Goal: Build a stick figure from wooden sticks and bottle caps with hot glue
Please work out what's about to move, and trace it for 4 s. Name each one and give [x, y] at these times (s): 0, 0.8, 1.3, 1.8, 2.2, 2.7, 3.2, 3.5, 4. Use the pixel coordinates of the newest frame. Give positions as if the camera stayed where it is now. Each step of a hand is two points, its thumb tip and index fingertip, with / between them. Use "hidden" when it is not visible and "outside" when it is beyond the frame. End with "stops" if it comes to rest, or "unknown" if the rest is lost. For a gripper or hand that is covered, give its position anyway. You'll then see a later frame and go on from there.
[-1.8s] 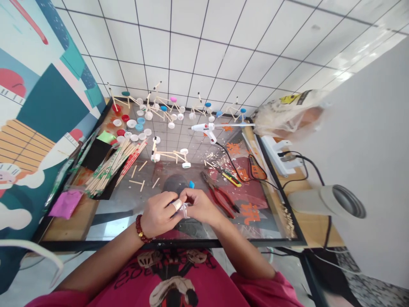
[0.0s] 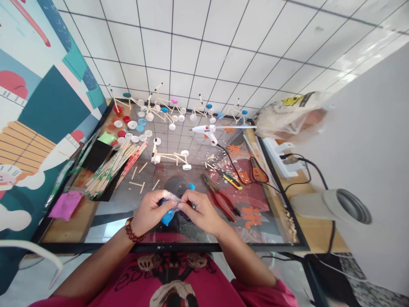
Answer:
clear plastic bag of blue clay: [169, 214] [174, 216] [118, 210] [81, 205] [82, 208] stops
small lump of blue clay: [192, 187] [192, 187] [192, 187] [191, 190] [192, 188] hidden hidden hidden [194, 226]
left hand: [177, 202]/[176, 205] [179, 202]/[176, 208] [110, 196]/[115, 194] [71, 191]/[62, 184] [178, 192]/[180, 183] [192, 188]/[196, 193] [191, 196]/[196, 197] [190, 191]/[192, 175] [201, 202]/[219, 185]
right hand: [178, 204]/[184, 210] [178, 205]/[182, 217] [189, 202]/[183, 206] [194, 192]/[189, 187] [195, 186]/[193, 185] [188, 199]/[186, 192] [192, 203]/[195, 182] [193, 203]/[197, 185] [181, 240]/[200, 205]

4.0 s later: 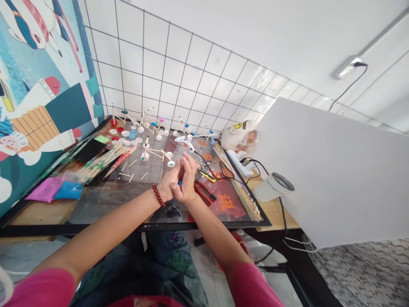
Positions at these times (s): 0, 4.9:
right hand: [170, 190]/[183, 159] [148, 199]/[147, 172]

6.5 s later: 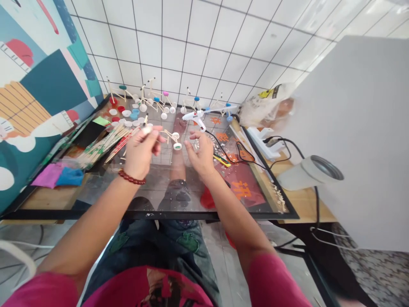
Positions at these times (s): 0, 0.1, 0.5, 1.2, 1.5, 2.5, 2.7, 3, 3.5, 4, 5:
left hand: [161, 132]/[162, 130] [135, 124]/[136, 122] [149, 131]/[148, 122] [151, 127]/[153, 132] [147, 128]/[150, 128] [152, 133]/[153, 128] [152, 134]/[153, 129] [152, 134]/[153, 131] [132, 127]/[136, 127] [138, 132]/[140, 128] [145, 142]/[147, 130]
right hand: [186, 141]/[186, 136] [183, 141]/[183, 140] [174, 141]/[174, 139] [174, 140]/[175, 139] [169, 147]/[171, 133] [168, 147]/[167, 141] [169, 146]/[167, 140] [169, 148]/[172, 136] [169, 153]/[163, 154] [162, 162]/[158, 164] [200, 144]/[198, 142]

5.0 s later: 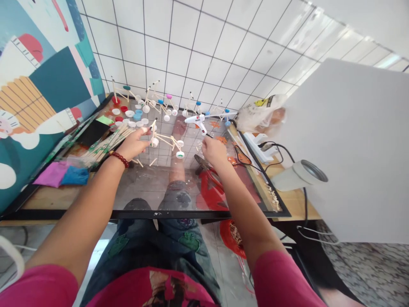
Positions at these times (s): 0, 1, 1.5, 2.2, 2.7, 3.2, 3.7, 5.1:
left hand: [151, 142]/[153, 131] [157, 140]/[158, 137] [160, 140]/[160, 137] [158, 141]/[160, 137] [159, 141]/[161, 138] [159, 141]/[160, 139] stops
right hand: [204, 146]/[201, 145] [181, 163]/[176, 162] [177, 147]/[175, 148] [177, 144]/[176, 146] [182, 135]/[181, 140] [180, 139]/[180, 143] [179, 141]/[177, 142] [194, 141]/[193, 143]

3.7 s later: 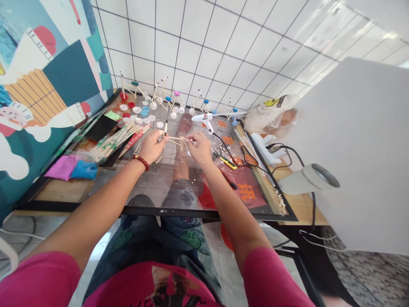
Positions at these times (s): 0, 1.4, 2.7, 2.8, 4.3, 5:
right hand: [186, 140]/[184, 140] [201, 140]/[200, 141] [182, 143]/[183, 142] [182, 143]/[183, 142] [185, 144]/[183, 135] [185, 146]/[181, 140]

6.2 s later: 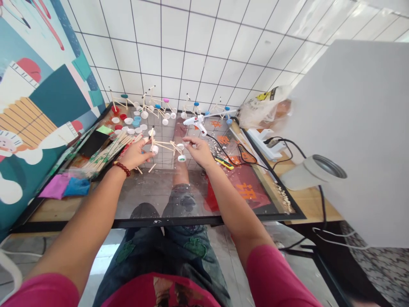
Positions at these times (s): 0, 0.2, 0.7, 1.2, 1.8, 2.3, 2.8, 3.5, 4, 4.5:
left hand: [156, 155]/[155, 141] [155, 157]/[154, 142] [156, 156]/[154, 142] [157, 154]/[155, 143] [157, 155]/[153, 142] [148, 145]/[145, 143] [170, 145]/[169, 142] [166, 156]/[162, 150] [152, 154]/[149, 158] [151, 154]/[151, 157]
right hand: [185, 145]/[181, 141] [193, 141]/[187, 137] [185, 145]/[179, 141] [177, 150]/[171, 144] [175, 152]/[175, 141] [176, 153]/[174, 145] stops

